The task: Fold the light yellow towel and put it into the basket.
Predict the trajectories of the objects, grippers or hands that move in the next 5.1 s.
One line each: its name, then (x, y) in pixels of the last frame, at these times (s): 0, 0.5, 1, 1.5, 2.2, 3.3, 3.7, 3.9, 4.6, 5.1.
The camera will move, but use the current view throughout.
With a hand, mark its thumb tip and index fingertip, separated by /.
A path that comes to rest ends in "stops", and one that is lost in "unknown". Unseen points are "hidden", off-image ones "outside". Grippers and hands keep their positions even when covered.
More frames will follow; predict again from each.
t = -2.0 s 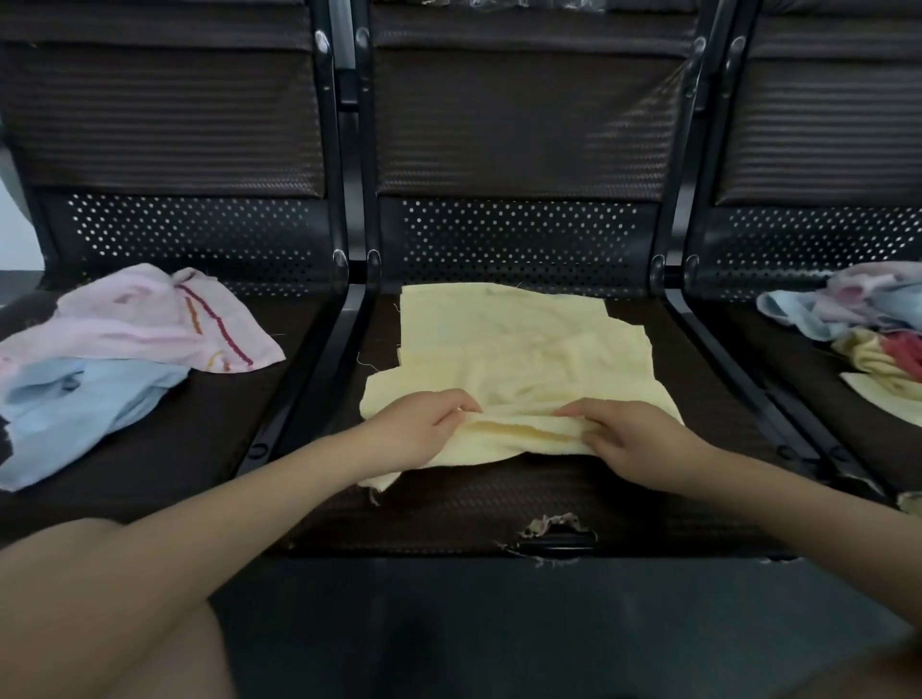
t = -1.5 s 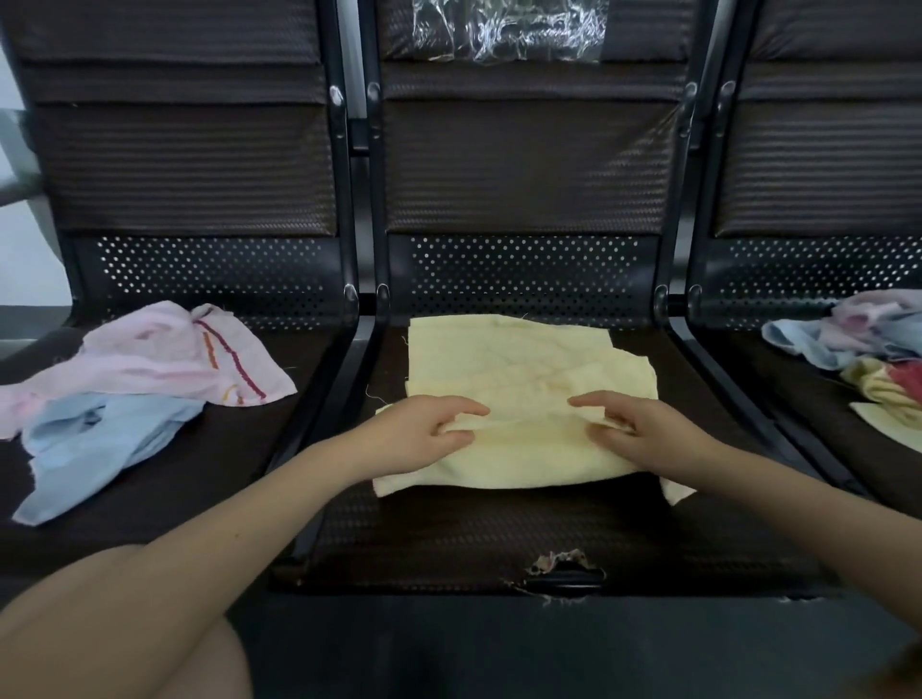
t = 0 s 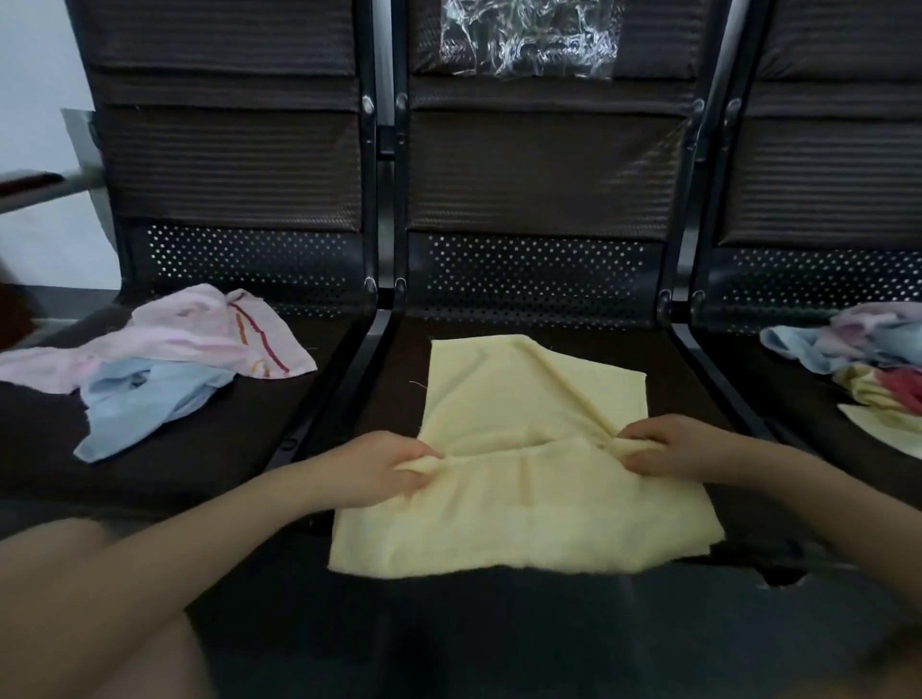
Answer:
light yellow towel: (526, 464) (528, 449) (529, 437) (525, 454) (507, 308) (494, 436) (494, 452) (494, 438) (484, 409) (482, 404)
left hand: (429, 468)/(444, 450) (398, 362)/(422, 349) (415, 313)/(432, 303) (453, 350)/(452, 326) (354, 163)/(363, 135) (376, 292)/(381, 281) (398, 335)/(385, 314) (394, 361)/(378, 334) (476, 507)/(498, 493) (471, 480)/(490, 468)
right hand: (619, 457)/(607, 454) (665, 349)/(652, 352) (643, 346)/(635, 348) (624, 375)/(618, 372) (689, 145)/(685, 126) (596, 292)/(591, 284) (574, 313)/(589, 304) (576, 346)/(599, 329) (534, 492)/(520, 477) (514, 496)/(499, 487)

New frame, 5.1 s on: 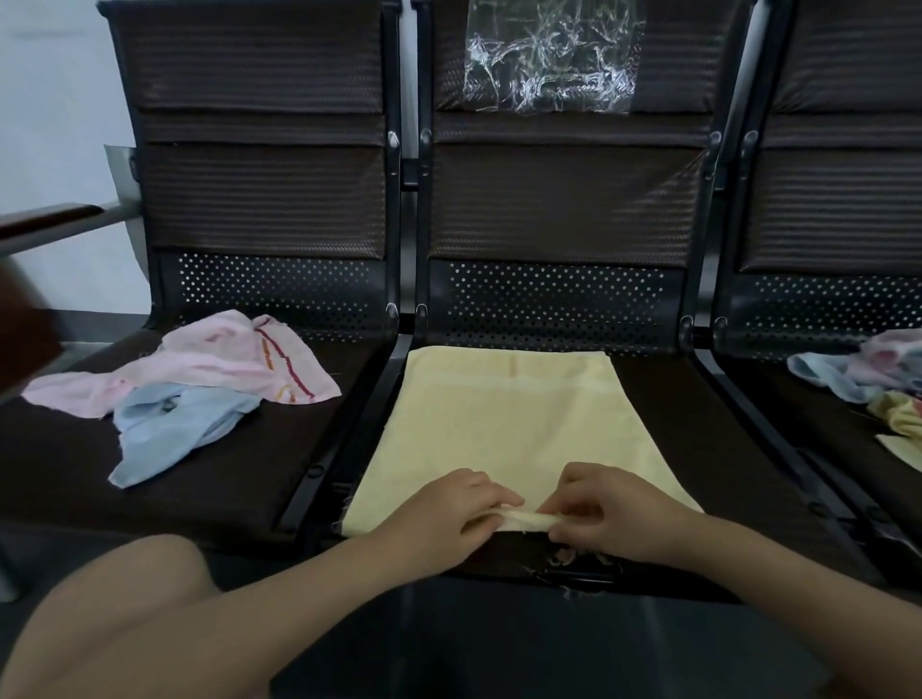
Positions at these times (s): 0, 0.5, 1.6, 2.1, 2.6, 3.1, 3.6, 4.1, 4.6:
light yellow towel: (513, 432) (512, 419) (513, 428) (512, 451) (508, 416) (508, 431) (527, 442) (492, 442) (489, 441)
left hand: (503, 511)/(521, 498) (458, 451)/(470, 429) (371, 438)/(388, 419) (368, 391)/(385, 371) (385, 345)/(384, 319) (406, 411)/(382, 387) (411, 443)/(407, 407) (440, 409)/(437, 387) (488, 422)/(472, 393)
right hand: (547, 529)/(532, 519) (545, 447)/(542, 455) (634, 464)/(612, 460) (646, 383)/(627, 377) (617, 344)/(616, 324) (590, 416)/(612, 391) (642, 407)/(633, 395) (513, 388)/(509, 355) (542, 422)/(551, 404)

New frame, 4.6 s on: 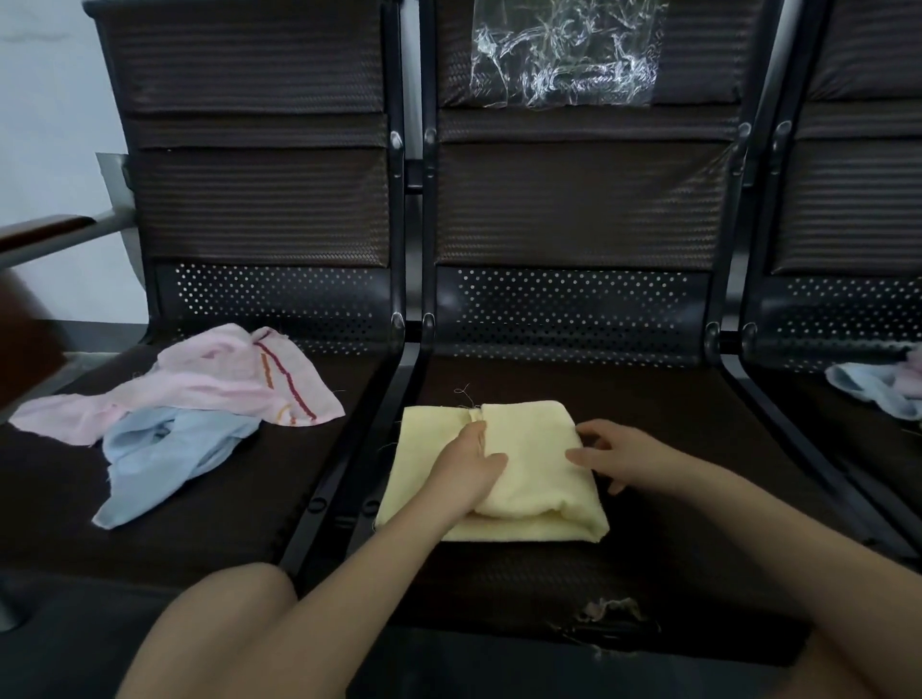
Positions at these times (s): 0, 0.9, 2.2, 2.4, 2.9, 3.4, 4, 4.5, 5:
light yellow towel: (504, 470) (552, 466) (521, 451) (439, 407) outside outside outside outside outside
left hand: (503, 450)/(485, 416) (511, 438)/(515, 420) (484, 424)/(451, 403) (412, 377)/(400, 370) outside outside outside outside outside
right hand: (562, 449)/(571, 427) (593, 401)/(580, 372) (529, 418)/(529, 355) (462, 374)/(460, 305) (6, 470)/(49, 407) outside outside outside outside

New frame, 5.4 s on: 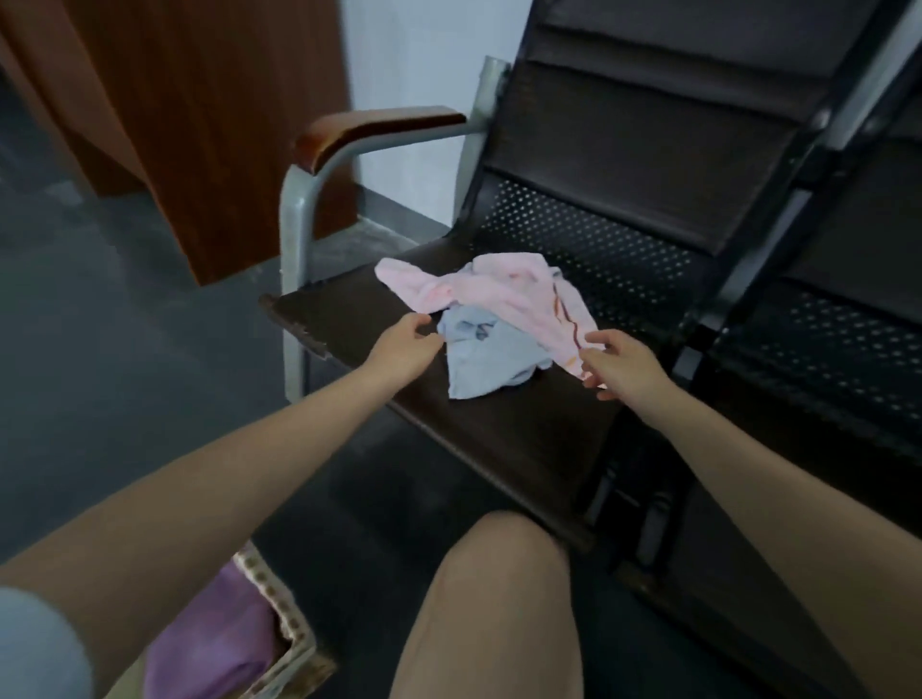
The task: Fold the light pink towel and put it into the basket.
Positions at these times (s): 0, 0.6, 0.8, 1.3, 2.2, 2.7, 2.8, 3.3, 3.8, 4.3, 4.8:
light pink striped towel: (511, 295) (499, 302) (502, 303) (511, 302) (586, 247) outside outside outside (874, 622) (852, 623) (890, 636)
left hand: (442, 334)/(430, 317) (454, 325)/(445, 303) (460, 326)/(449, 303) (458, 328)/(447, 301) (458, 328)/(457, 304) (813, 300)/(806, 272) (856, 388)/(823, 365) (886, 479)/(893, 446) (791, 516)/(749, 448) (809, 508)/(782, 459) (751, 521)/(747, 482)
right hand: (580, 353)/(580, 338) (487, 273)/(498, 245) (494, 275)/(498, 279) (501, 290)/(524, 303) (603, 198)/(604, 191) outside outside outside outside outside outside

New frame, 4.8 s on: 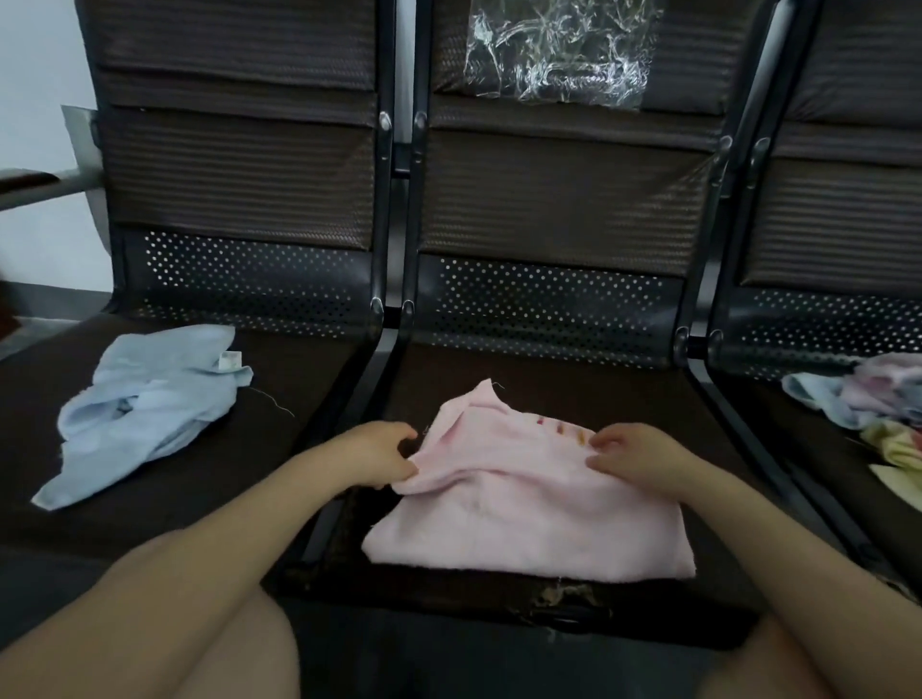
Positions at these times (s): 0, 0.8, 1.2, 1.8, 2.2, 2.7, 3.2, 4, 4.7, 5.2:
light pink striped towel: (526, 497) (502, 498) (506, 500) (501, 497) (502, 508) (500, 504) (503, 507) (520, 480) (519, 444) (515, 455)
left hand: (413, 464)/(417, 430) (405, 412)/(404, 384) (447, 410)/(422, 386) (391, 384)/(395, 365) (420, 440)/(421, 394) (412, 434)/(427, 409) (436, 423)/(446, 407) (351, 346)/(349, 321) (393, 299)/(395, 279) (424, 373)/(411, 350)
right hand: (585, 456)/(587, 440) (500, 456)/(483, 437) (499, 448)/(508, 413) (481, 473)/(467, 440) (459, 473)/(489, 462) (467, 456)/(457, 435) (467, 449)/(462, 440) (547, 446)/(525, 419) (609, 315)/(606, 317) (601, 376)/(615, 357)

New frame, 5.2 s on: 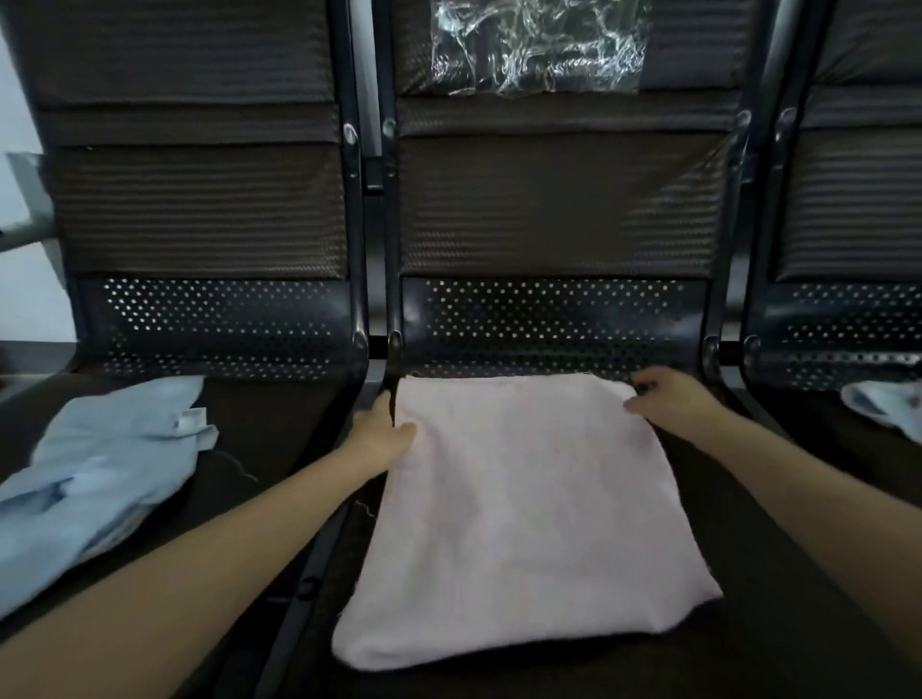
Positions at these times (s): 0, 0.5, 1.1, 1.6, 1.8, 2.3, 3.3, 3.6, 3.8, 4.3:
light pink striped towel: (526, 512) (521, 508) (523, 488) (511, 480) (510, 485) (533, 507) (540, 553) (544, 567) (539, 575) (517, 531)
left hand: (412, 419)/(397, 391) (430, 533)/(407, 489) (408, 432)/(419, 400) (437, 516)/(417, 454) (441, 515)/(460, 475) (400, 437)/(396, 420) (376, 547)/(380, 490) (409, 590)/(418, 526) outside/(521, 656) (474, 582)/(512, 562)
right hand: (622, 407)/(636, 381) (617, 508)/(624, 466) (618, 439)/(600, 417) (611, 516)/(611, 450) (607, 497)/(588, 441) (647, 443)/(660, 423) (726, 519)/(718, 466) (681, 546)/(684, 487) outside/(586, 653) (584, 621)/(575, 641)

